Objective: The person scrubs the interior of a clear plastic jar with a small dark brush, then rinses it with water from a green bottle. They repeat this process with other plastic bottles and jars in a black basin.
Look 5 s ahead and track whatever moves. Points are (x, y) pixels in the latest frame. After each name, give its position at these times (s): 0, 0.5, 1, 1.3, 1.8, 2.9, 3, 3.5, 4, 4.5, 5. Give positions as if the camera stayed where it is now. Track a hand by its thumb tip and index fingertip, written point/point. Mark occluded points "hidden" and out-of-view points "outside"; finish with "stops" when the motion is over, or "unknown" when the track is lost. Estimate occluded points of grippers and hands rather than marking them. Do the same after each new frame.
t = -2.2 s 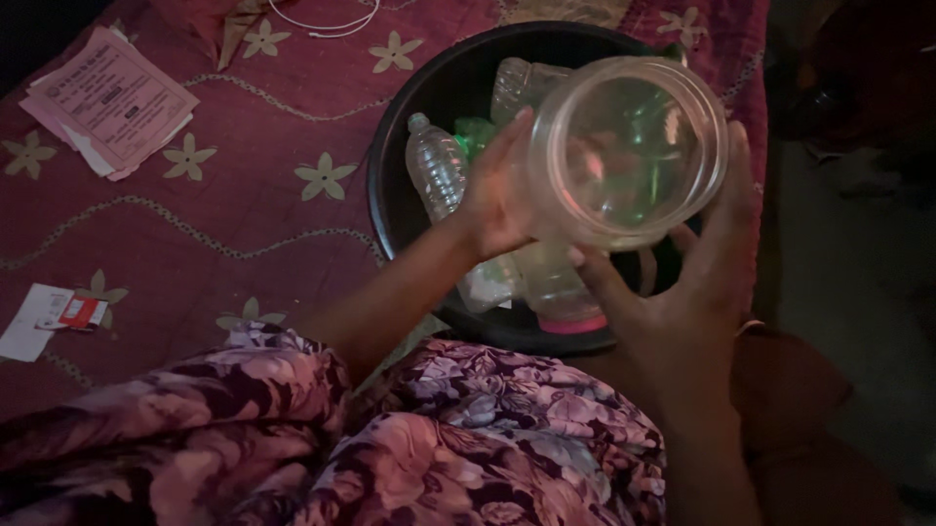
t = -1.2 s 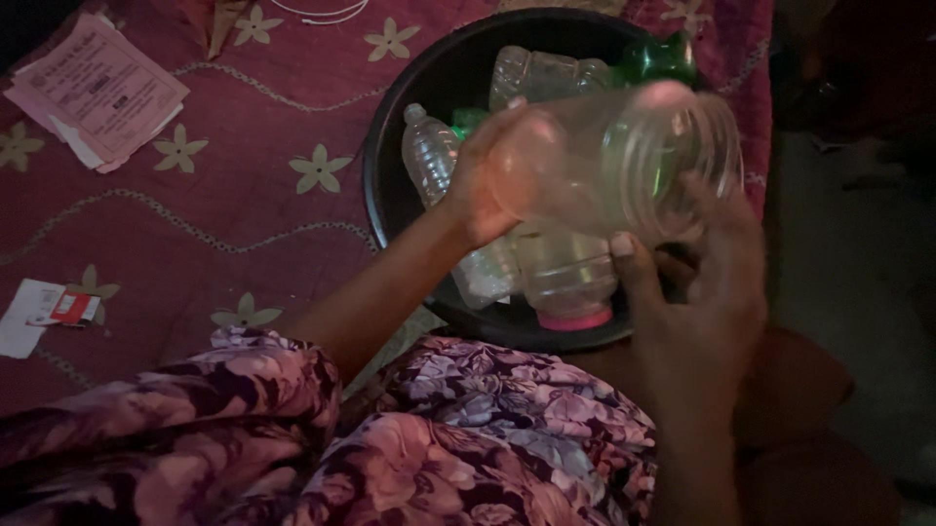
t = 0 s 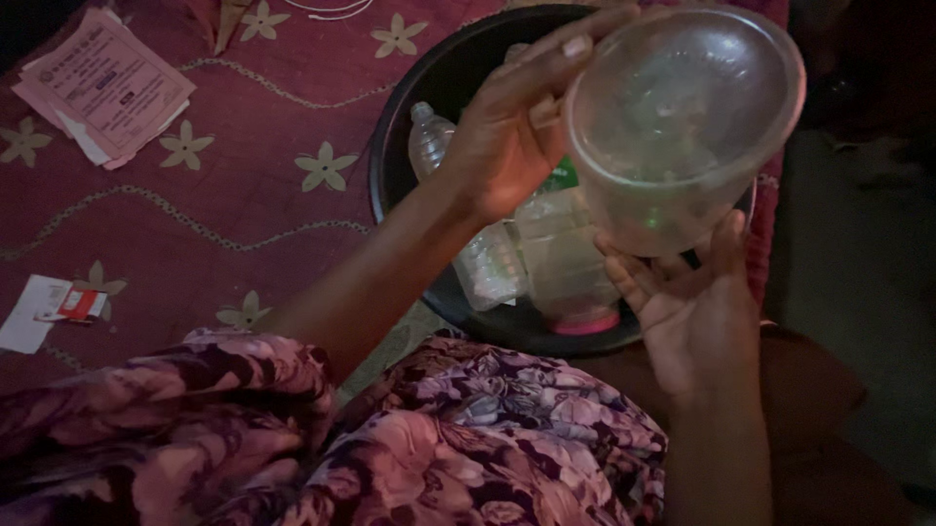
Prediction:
clear wide-mouth plastic jar: (677, 134) (671, 133) (683, 144) (669, 129) (657, 129) (656, 127) (669, 138) (687, 139) (648, 153) (638, 170) (633, 153)
left hand: (572, 56)/(615, 26) (567, 56)/(608, 29) (532, 53)/(585, 50) (520, 65)/(594, 81) (531, 70)/(616, 87) (511, 78)/(582, 85) (524, 88)/(582, 82) (518, 90)/(579, 88) (528, 106)/(566, 80) (542, 117)/(572, 104) (525, 99)/(603, 117)
right hand: (743, 221)/(690, 197) (743, 217)/(682, 189) (696, 224)/(764, 208) (636, 250)/(747, 209) (601, 268)/(817, 216) (660, 231)/(705, 227) (672, 227)/(719, 225) (660, 226)/(685, 170) (698, 224)/(730, 176) (663, 218)/(687, 188) (643, 226)/(711, 185)

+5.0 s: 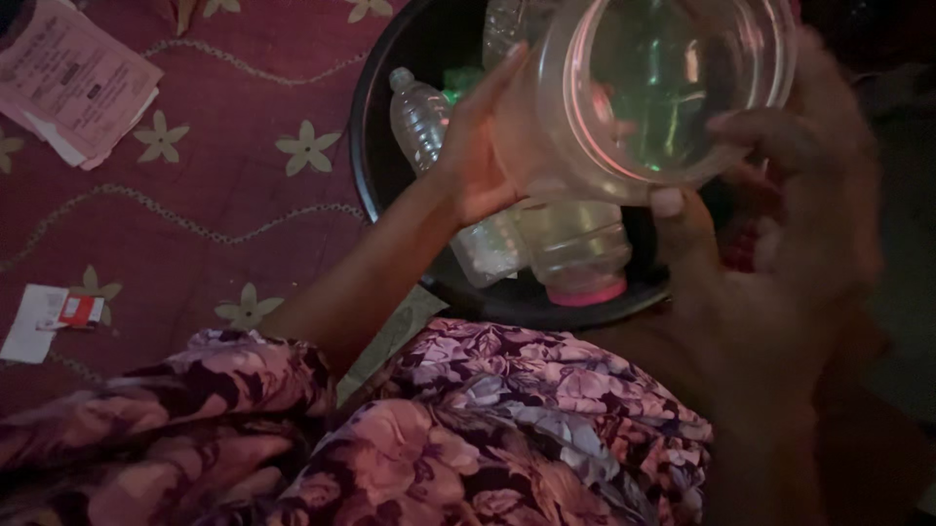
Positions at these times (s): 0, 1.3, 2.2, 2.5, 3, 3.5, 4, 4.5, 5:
clear wide-mouth plastic jar: (636, 99) (655, 124) (665, 145) (672, 148) (685, 145) (661, 105) (659, 104) (669, 97) (665, 90)
left hand: (513, 50)/(604, 63) (519, 66)/(578, 92) (534, 114)/(592, 71) (534, 94)/(602, 77) (522, 73)/(596, 70) (499, 52)/(558, 43) (506, 50)/(566, 48) (517, 62)/(576, 59) (503, 66)/(578, 56)
right hand: (649, 184)/(728, 128) (696, 178)/(722, 192) (731, 199)/(737, 211) (732, 210)/(763, 204) (741, 216)/(790, 195) (705, 199)/(757, 161) (698, 196)/(753, 143) (686, 205)/(751, 136) (702, 191)/(749, 156)

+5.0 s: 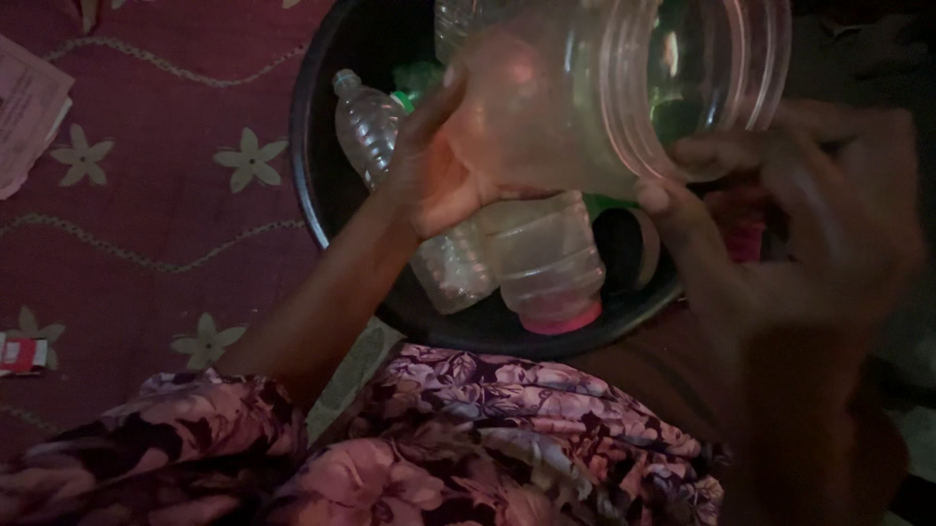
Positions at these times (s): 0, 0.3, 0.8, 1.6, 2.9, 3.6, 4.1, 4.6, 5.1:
clear wide-mouth plastic jar: (614, 91) (623, 107) (589, 110) (582, 97) (611, 96) (616, 111) (604, 111) (593, 115) (611, 118)
left hand: (443, 75)/(527, 52) (460, 68)/(561, 87) (453, 60)/(564, 65) (422, 31)/(518, 29) (461, 52)/(539, 57) (467, 77)/(516, 54) (452, 46)/(542, 58) (452, 54)/(536, 66) (470, 63)/(558, 84)
right hand: (659, 197)/(703, 160) (637, 208)/(706, 105) (593, 249)/(781, 90) (641, 182)/(697, 121) (643, 193)/(683, 168) (664, 185)/(673, 174) (644, 188)/(678, 172) (669, 196)/(700, 173) (643, 236)/(772, 94)

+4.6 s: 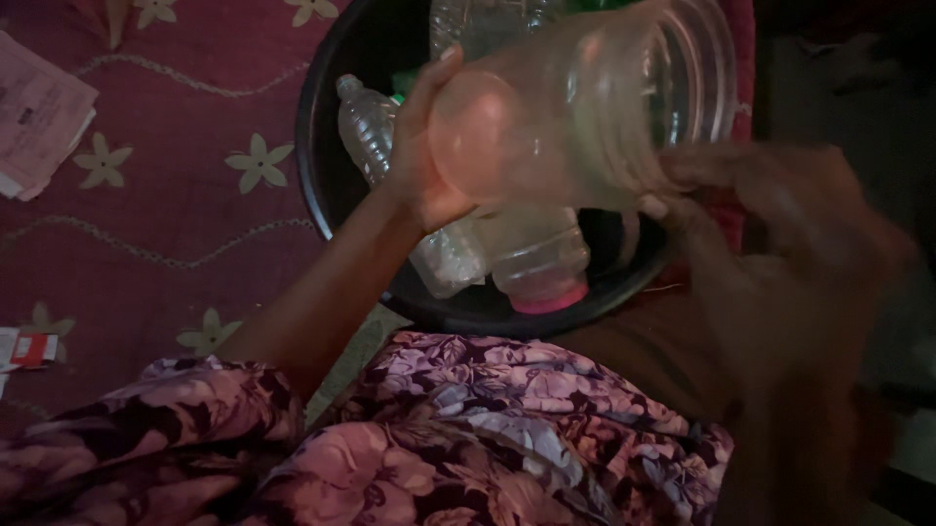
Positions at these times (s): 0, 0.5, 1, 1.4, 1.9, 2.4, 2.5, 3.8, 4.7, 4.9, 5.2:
clear wide-mouth plastic jar: (581, 114) (598, 116) (575, 120) (598, 112) (592, 112) (620, 84) (622, 82) (603, 97) (577, 89) (572, 94) (562, 121)
left hand: (443, 55)/(526, 68) (460, 64)/(548, 86) (458, 69)/(584, 109) (449, 51)/(571, 90) (410, 46)/(518, 13) (410, 25)/outside (408, 21)/outside (461, 58)/(569, 46) (412, 19)/(530, 36) (415, 18)/(544, 50) (425, 32)/(510, 29)
right hand: (655, 191)/(685, 168) (629, 231)/(748, 86) (572, 261)/(754, 102) (608, 208)/(675, 133) (736, 148)/(674, 136) (719, 150)/(635, 140) (720, 148)/(634, 139) (597, 229)/(635, 173) (674, 183)/(712, 152) (665, 162)/(686, 183) (689, 162)/(657, 207)

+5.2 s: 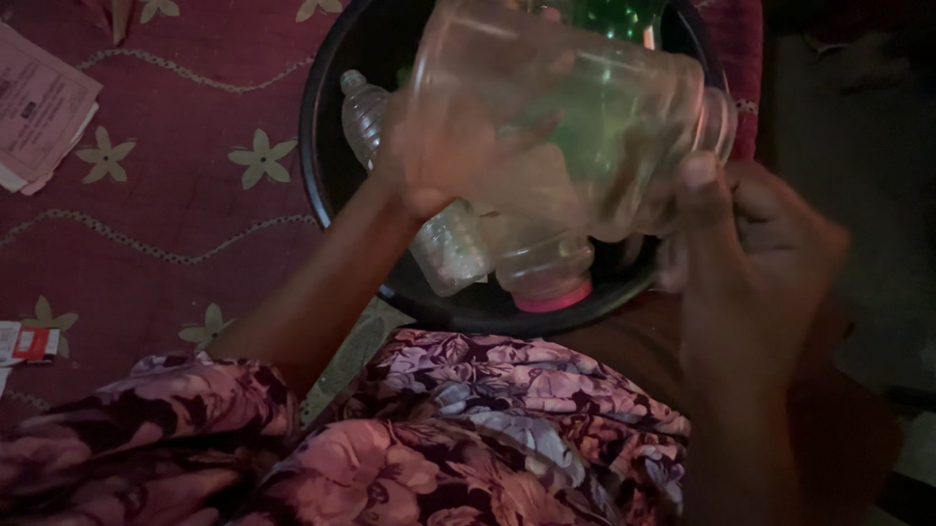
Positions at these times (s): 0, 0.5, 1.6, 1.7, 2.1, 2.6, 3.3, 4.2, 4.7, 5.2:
clear wide-mouth plastic jar: (567, 123) (563, 106) (570, 111) (573, 110) (619, 99) (598, 113) (592, 124) (596, 102) (592, 129) (603, 117)
left hand: (431, 33)/(516, 30) (449, 67)/(487, 60) (457, 50)/(569, 69) (459, 59)/(564, 70) (425, 51)/(531, 41) (454, 39)/(562, 80) (443, 38)/(550, 60) (411, 57)/(491, 75) (435, 97)/(556, 39) (433, 71)/(555, 56)
right hand: (696, 165)/(663, 210) (619, 190)/(623, 174) (558, 247)/(561, 195) (539, 261)/(594, 162) (687, 178)/(729, 152) (647, 200)/(729, 144) (604, 220)/(637, 175) (608, 212)/(718, 162) (534, 281)/(743, 118) (629, 192)/(713, 154)

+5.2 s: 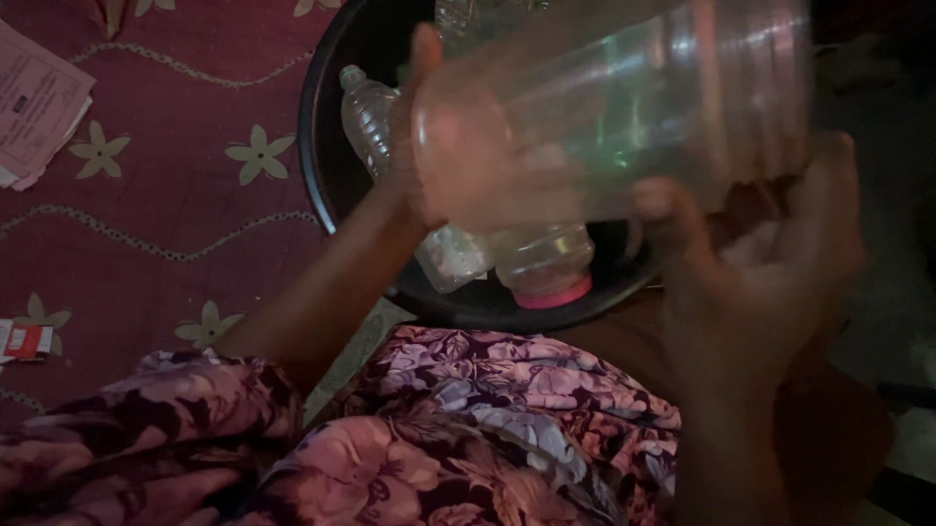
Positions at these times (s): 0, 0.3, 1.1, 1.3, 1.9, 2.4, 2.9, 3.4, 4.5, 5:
clear wide-mouth plastic jar: (614, 114) (621, 85) (592, 86) (630, 94) (618, 102) (623, 138) (647, 122) (668, 134) (643, 104) (634, 119)
left hand: (441, 63)/(564, 51) (444, 80)/(542, 43) (454, 99)/(512, 55) (454, 109)/(515, 68) (487, 115)/(514, 105) (485, 132)/(518, 104) (478, 93)/(523, 101) (456, 46)/(534, 66) (446, 60)/(518, 4) (498, 77)/(546, 96)
right hand: (641, 190)/(726, 154) (672, 180)/(758, 101) (703, 174)/(730, 152) (741, 163)/(744, 157) (690, 193)/(700, 148) (654, 206)/(725, 103) (608, 226)/(816, 105) (591, 249)/(785, 106) (784, 134)/(684, 75) (753, 180)/(756, 162)

